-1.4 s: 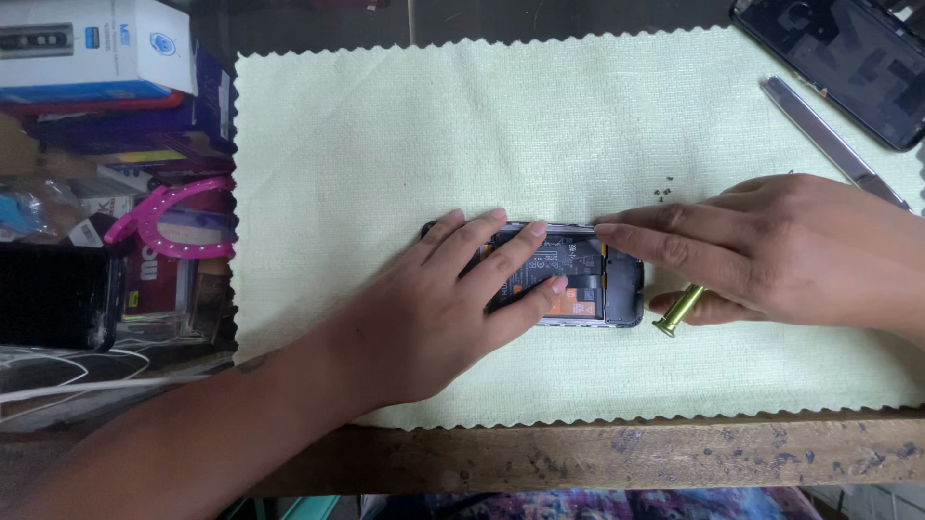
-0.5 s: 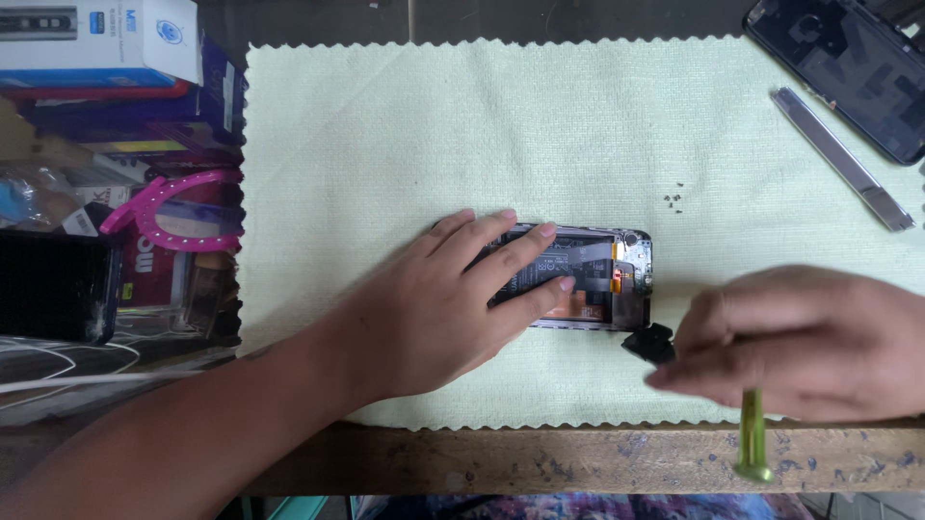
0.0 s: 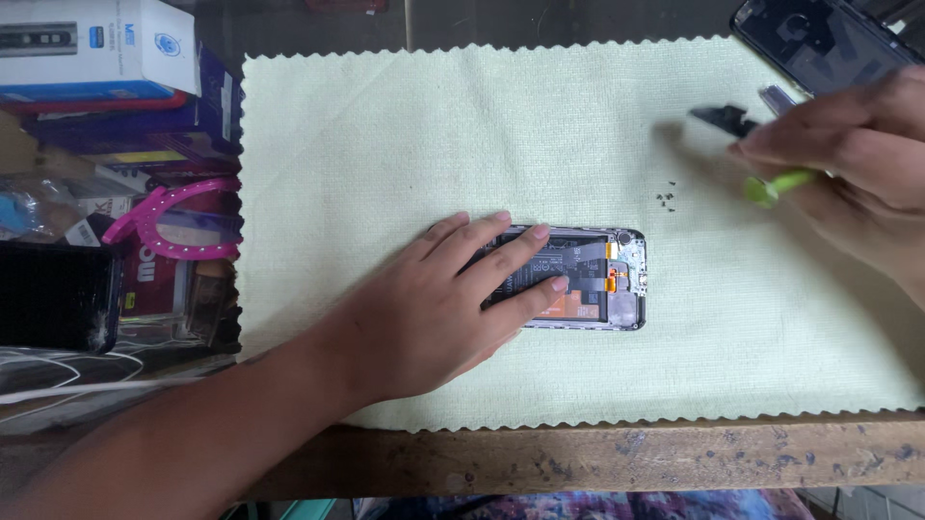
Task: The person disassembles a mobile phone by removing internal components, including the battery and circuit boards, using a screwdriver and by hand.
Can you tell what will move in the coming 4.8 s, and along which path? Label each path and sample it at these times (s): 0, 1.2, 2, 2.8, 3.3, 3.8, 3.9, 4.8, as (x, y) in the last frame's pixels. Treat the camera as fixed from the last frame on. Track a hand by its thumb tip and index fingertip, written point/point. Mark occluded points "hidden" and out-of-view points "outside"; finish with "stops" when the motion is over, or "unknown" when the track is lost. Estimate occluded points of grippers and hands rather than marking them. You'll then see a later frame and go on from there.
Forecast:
green precision screwdriver: (793, 179) (647, 310) (647, 314) (630, 153) (702, 195) (676, 285) (667, 296) (692, 181)
black plastic speaker module: (724, 121) (682, 116) stops
black and orange flex cable: (569, 253) (564, 251) (566, 251) (559, 178) (547, 223) (545, 214) (535, 219) (536, 216)
left hand: (518, 320)/(553, 283) (499, 316)/(549, 279) (501, 316)/(551, 279) (508, 313)/(548, 282) (512, 313)/(556, 281) (523, 316)/(554, 275) (516, 310)/(552, 273) (517, 318)/(552, 277)
right hand: (736, 173)/(725, 158) (684, 251)/(623, 232) (684, 251)/(626, 235) (639, 181)/(609, 144) (677, 205)/(661, 179) (687, 265)/(637, 249) (693, 258)/(634, 250) (680, 259)/(641, 233)

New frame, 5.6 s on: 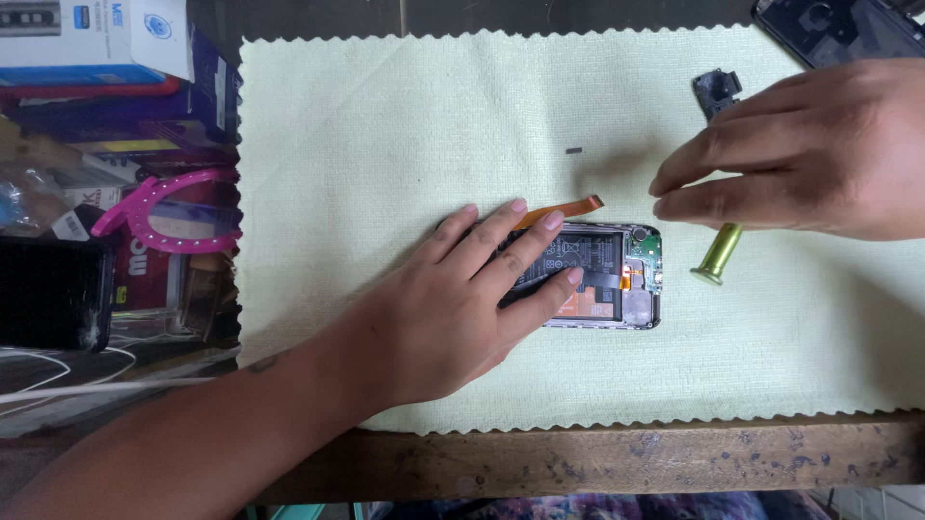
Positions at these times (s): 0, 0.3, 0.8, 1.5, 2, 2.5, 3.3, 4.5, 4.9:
green precision screwdriver: (726, 241) (677, 263) (678, 186) (734, 352) (720, 341) (705, 343) (713, 351) (692, 361) (672, 361)
right hand: (733, 218)/(660, 211) (711, 238)/(631, 238) (680, 202)/(641, 156) (725, 297)/(737, 292) (691, 300)/(686, 284) (691, 292)/(659, 271) (690, 308)/(706, 294) (699, 323)/(727, 320) (716, 314)/(679, 286)

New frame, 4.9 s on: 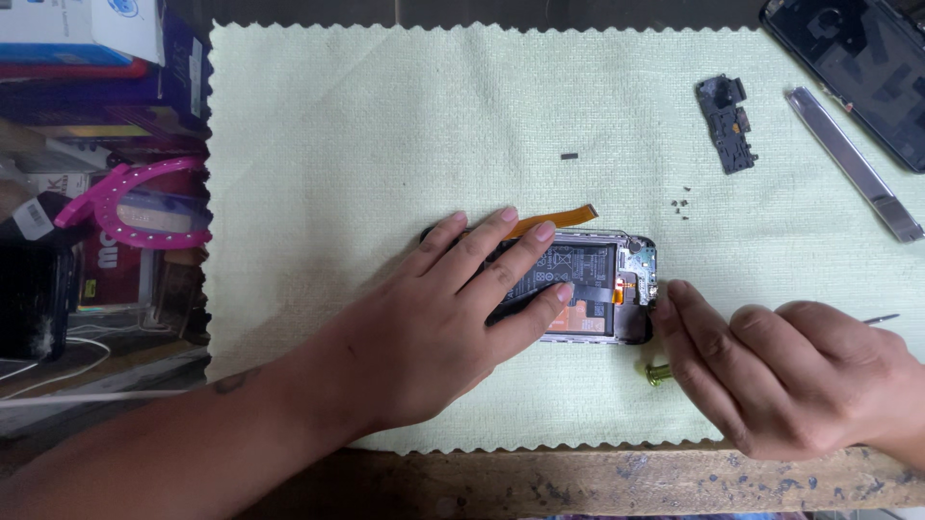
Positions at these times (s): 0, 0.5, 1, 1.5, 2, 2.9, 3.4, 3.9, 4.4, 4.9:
green precision screwdriver: (663, 373) (670, 376) (651, 407) (660, 398) (635, 397) (640, 396) (712, 342) (718, 173) (697, 175) (760, 193)
opened phone with exposed battery: (539, 287) (536, 286) (515, 310) stops
black and orange flex cable: (549, 221) (547, 222) (545, 242) (556, 238) (552, 240) (552, 240) (553, 240) (555, 237) (545, 240) (554, 237)
left hand: (517, 331)/(558, 290) (517, 328)/(556, 290) (529, 381)/(569, 264) (534, 383)/(552, 261) (533, 388)/(550, 263) (539, 383)/(555, 259) (536, 381)/(551, 260) (543, 373)/(553, 256) (549, 385)/(557, 251) (546, 379)/(546, 260)
right hand: (708, 325)/(671, 296) (706, 322)/(673, 300) (680, 353)/(646, 339) (677, 337)/(642, 324) (663, 345)/(629, 324) (666, 340)/(632, 323) (696, 349)/(690, 324) (710, 180)/(684, 195) (672, 194)/(664, 189) (714, 219)/(704, 192)

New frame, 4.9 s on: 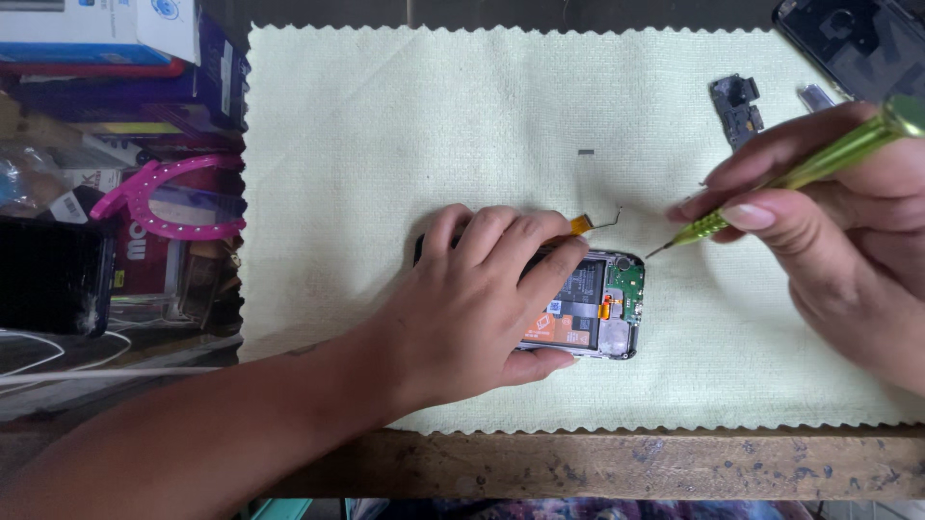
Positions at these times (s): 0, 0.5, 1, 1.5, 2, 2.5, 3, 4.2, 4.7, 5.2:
green precision screwdriver: (788, 183) (800, 224) (810, 252) (786, 223) (748, 177) (797, 247) (771, 200) (786, 240) (758, 204) (736, 166)
black and orange flex cable: (575, 227) (586, 243) hidden hidden hidden hidden hidden hidden hidden hidden
left hand: (563, 367)/(567, 249) (559, 383)/(583, 256) (560, 379)/(586, 255) (574, 357)/(643, 306) (566, 363)/(634, 313) (564, 361)/(635, 310) (566, 365)/(628, 322) stops
right hand: (740, 208)/(730, 183) (745, 246)/(766, 200) (735, 282)/(773, 228) (714, 261)/(734, 220) (701, 237)/(703, 201) (718, 273)/(743, 239) (707, 245)/(727, 218) (699, 264)/(732, 224) (692, 256)/(713, 227) (692, 228)/(693, 203)

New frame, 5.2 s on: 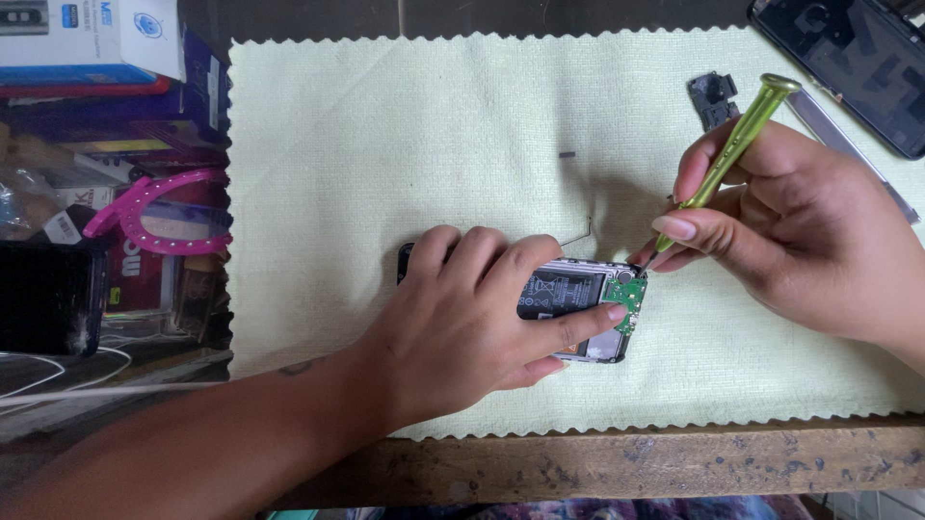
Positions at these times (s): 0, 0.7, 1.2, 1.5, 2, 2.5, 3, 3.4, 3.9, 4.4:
green precision screwdriver: (723, 166) (707, 164) (704, 166) (707, 160) (699, 162) (706, 162) (724, 174) (716, 160) (713, 177) (740, 193)
right hand: (682, 229)/(682, 204) (670, 218)/(668, 195) (667, 232)/(668, 205) (666, 221)/(666, 201) (664, 212)/(663, 197) (668, 229)/(671, 206) (676, 237)/(678, 211) (677, 215)/(675, 192) (674, 232)/(672, 206) (684, 258)/(688, 220)

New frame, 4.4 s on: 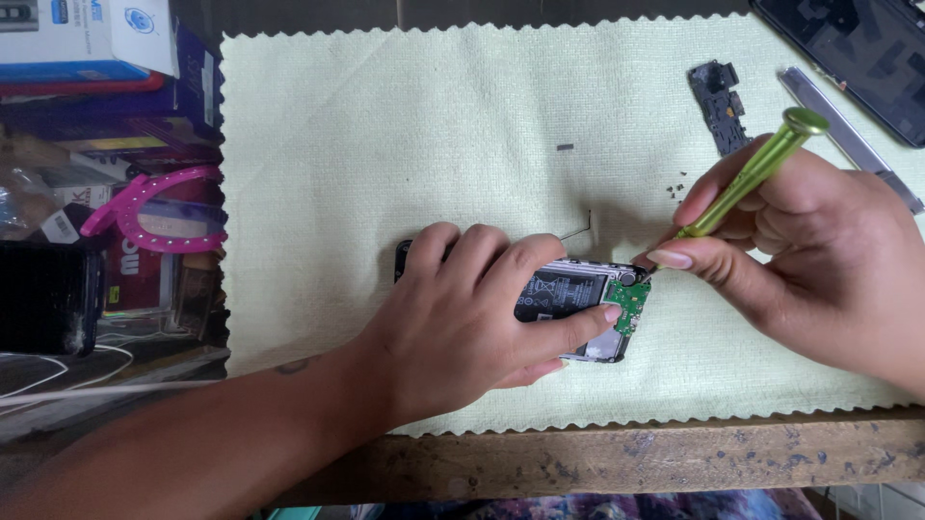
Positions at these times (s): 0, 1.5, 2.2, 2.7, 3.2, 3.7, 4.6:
green precision screwdriver: (737, 192) (705, 341) (709, 305) (702, 227) (635, 217) (597, 157) (738, 264)
small green circuit board: (629, 300) (640, 347) (656, 281) (669, 232) (675, 245) (682, 260) (666, 251)
left hand: (563, 364)/(609, 322) (562, 367)/(616, 302) (557, 363)/(605, 294) (559, 363)/(598, 288) (566, 362)/(578, 288) (573, 365)/(615, 260) (562, 364)/(590, 258)
right hand: (681, 257)/(686, 219) (708, 356)/(666, 330) (683, 344)/(681, 324) (681, 261)/(680, 231) (596, 273)/(576, 237) (603, 173)/(588, 143) (697, 293)/(710, 253)

